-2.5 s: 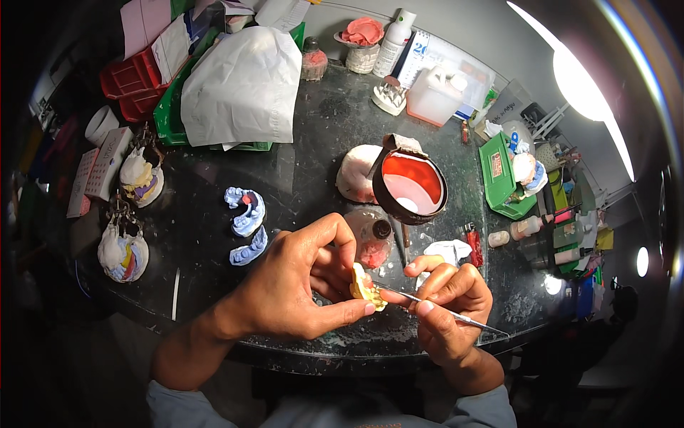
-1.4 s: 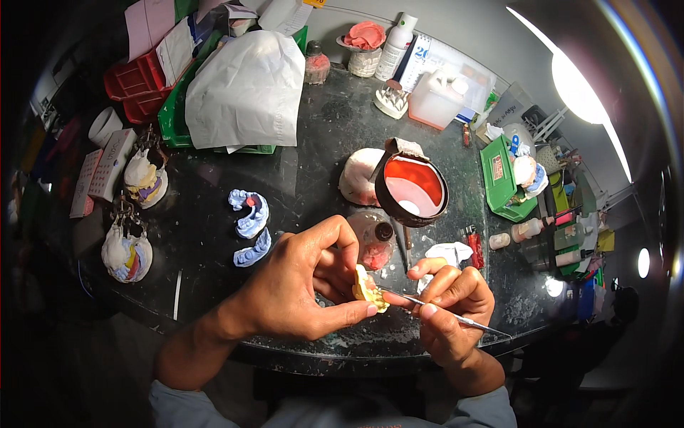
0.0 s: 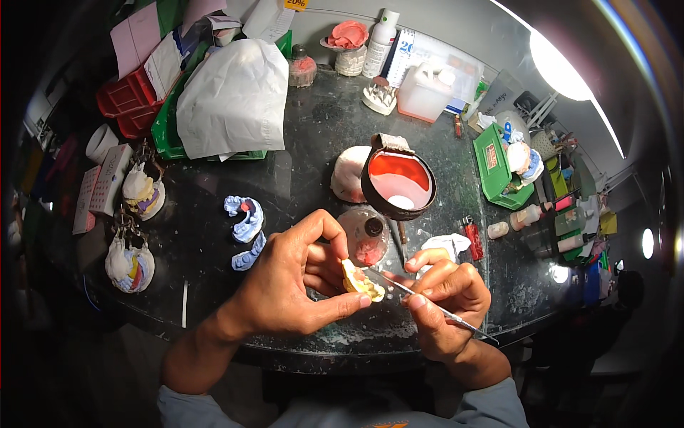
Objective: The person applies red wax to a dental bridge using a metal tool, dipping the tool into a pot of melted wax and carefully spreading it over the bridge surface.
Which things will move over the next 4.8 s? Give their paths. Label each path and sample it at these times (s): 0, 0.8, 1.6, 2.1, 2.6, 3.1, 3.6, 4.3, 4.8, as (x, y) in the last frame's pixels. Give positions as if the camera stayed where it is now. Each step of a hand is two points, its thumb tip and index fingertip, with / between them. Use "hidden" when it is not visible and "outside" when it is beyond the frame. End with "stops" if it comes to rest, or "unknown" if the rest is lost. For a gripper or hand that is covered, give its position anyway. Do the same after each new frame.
metal wax carving tool: (433, 305) (432, 305) (424, 329) (423, 330) (420, 330) (424, 330) (422, 331) (432, 325) (433, 300)
left hand: (364, 305)/(339, 254) (361, 303)/(340, 258) (357, 302)/(337, 267) (358, 302)/(338, 267) (359, 302)/(340, 269) (359, 303)/(340, 268) (357, 302)/(340, 267) (366, 302)/(344, 265) (369, 308)/(345, 262)
right hand: (409, 296)/(428, 296) (412, 299)/(430, 297) (394, 319)/(417, 318) (394, 320)/(415, 319) (395, 323)/(414, 321) (396, 322)/(418, 319) (395, 322)/(415, 321) (405, 315)/(427, 313) (415, 296)/(436, 293)

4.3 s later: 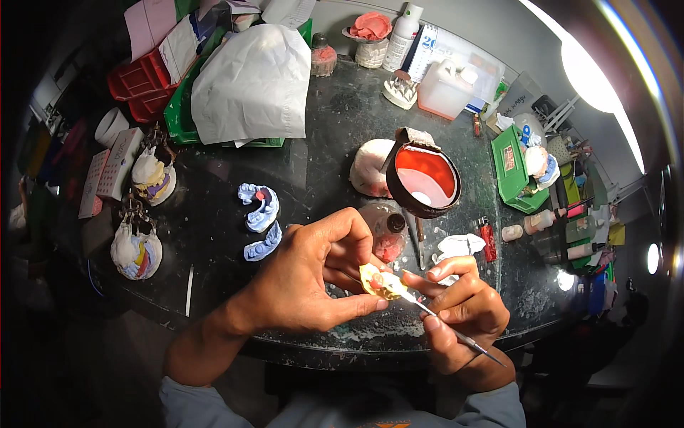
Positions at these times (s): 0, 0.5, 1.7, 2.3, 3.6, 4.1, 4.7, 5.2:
yellow dental model: (382, 282) (382, 283) (382, 283) (382, 282) (377, 279) (372, 269) (381, 268) (377, 265)
metal wax carving tool: (448, 325) (450, 300) (449, 302) (453, 297) (451, 306) (451, 310) (438, 328) (446, 328)
left hand: (382, 299)/(363, 260) (385, 305)/(364, 256) (378, 305)/(362, 257) (384, 307)/(369, 256) (377, 303)/(363, 252) (377, 291)/(344, 253) (381, 298)/(346, 271) (377, 287)/(347, 267)
right hand: (421, 314)/(443, 313) (432, 295)/(452, 292) (434, 298)/(453, 299) (436, 293)/(453, 291) (435, 300)/(452, 298) (425, 298)/(446, 300) (413, 316)/(436, 319) (423, 316)/(445, 317)

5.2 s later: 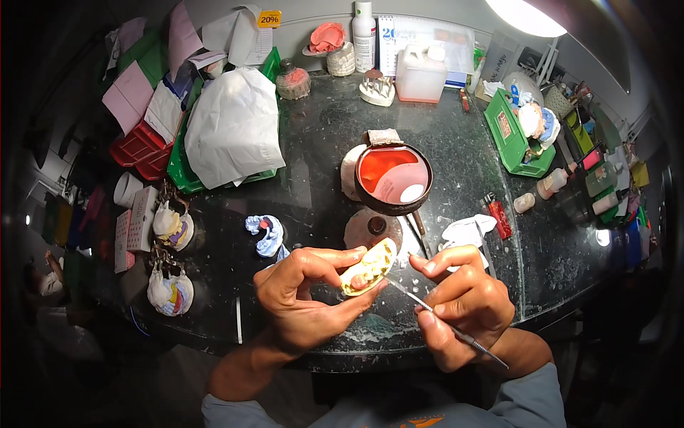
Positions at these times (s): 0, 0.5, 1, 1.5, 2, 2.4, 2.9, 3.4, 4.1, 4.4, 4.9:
yellow dental model: (370, 269) (376, 274) (376, 275) (376, 276) (384, 285) (383, 287) (384, 293) (381, 280) (373, 280) stops
metal wax carving tool: (445, 322) (438, 343) (436, 342) (433, 342) (461, 287) (453, 281) (442, 275) (447, 306) (447, 309) (451, 312) (465, 297)
left hand: (378, 289)/(338, 276) (377, 296)/(347, 288) (380, 295)/(348, 293) (381, 296)/(347, 294) (389, 305)/(354, 272) (389, 306)/(354, 270) (392, 314)/(353, 283) (383, 300)/(345, 254) (363, 297)/(368, 247) (368, 296)/(365, 251) (372, 297)/(357, 250)
right hand: (421, 312)/(440, 311) (412, 331)/(433, 335) (413, 332)/(432, 336) (409, 335)/(426, 336) (439, 274)/(457, 275) (422, 269)/(440, 268) (415, 270)/(430, 264) (427, 292)/(443, 292) (426, 300)/(442, 296) (429, 303)/(446, 300) (436, 282)/(454, 279)

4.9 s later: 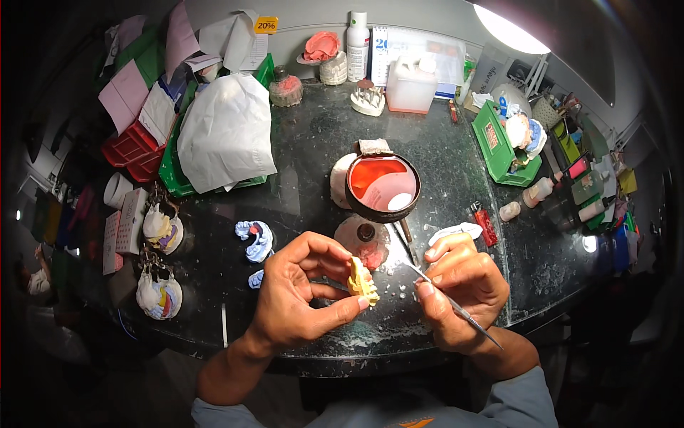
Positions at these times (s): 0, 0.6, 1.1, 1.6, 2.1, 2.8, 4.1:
metal wax carving tool: (451, 302) (481, 219) (493, 241) (446, 298) (446, 308) (440, 311) (457, 277)
left hand: (360, 303)/(345, 257) (360, 300)/(347, 255) (358, 298)/(347, 252) (358, 302)/(351, 256) (356, 305)/(361, 260) (356, 305)/(366, 263) (359, 296)/(357, 258)
right hand: (422, 288)/(440, 285) (443, 214)/(450, 207) (485, 228)/(484, 230) (422, 295)/(439, 287) (419, 301)/(440, 292) (411, 304)/(426, 301) (449, 272)/(453, 266)

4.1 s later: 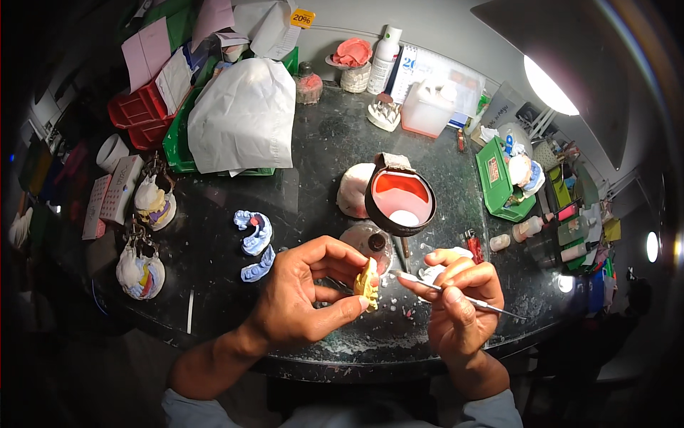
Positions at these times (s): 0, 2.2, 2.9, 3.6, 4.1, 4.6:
metal wax carving tool: (457, 294) (504, 240) (461, 281) (460, 282) (459, 282) (497, 269)
left hand: (360, 303)/(363, 266) (360, 303)/(361, 263) (374, 312)/(369, 266) stops
right hand: (450, 289)/(454, 284) (500, 235)/(493, 233) (464, 281)/(449, 273) (457, 285)/(446, 272) (457, 285)/(445, 273) (492, 270)/(485, 251)

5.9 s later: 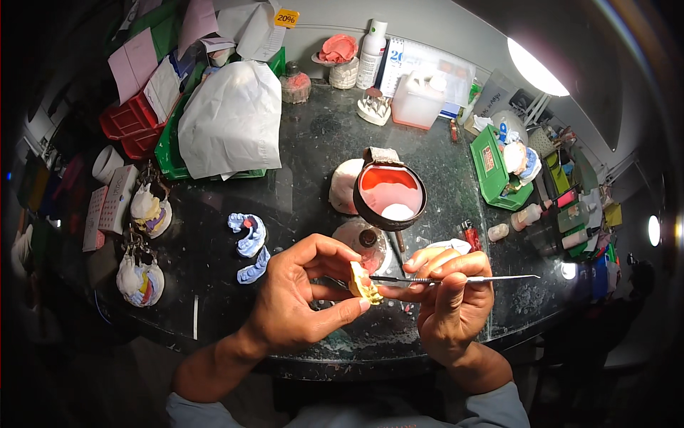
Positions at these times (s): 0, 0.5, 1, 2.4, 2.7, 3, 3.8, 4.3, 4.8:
metal wax carving tool: (454, 280) (455, 281) (456, 281) (455, 282) (453, 281) (453, 281) (452, 281) (453, 282) (482, 261)
right hand: (454, 282)/(439, 270) (453, 283)/(438, 271) (454, 282)/(440, 268) (460, 285)/(442, 271) (457, 286)/(440, 270) (456, 286)/(439, 270) (453, 283)/(438, 271) (456, 287)/(440, 271) (483, 263)/(470, 246)

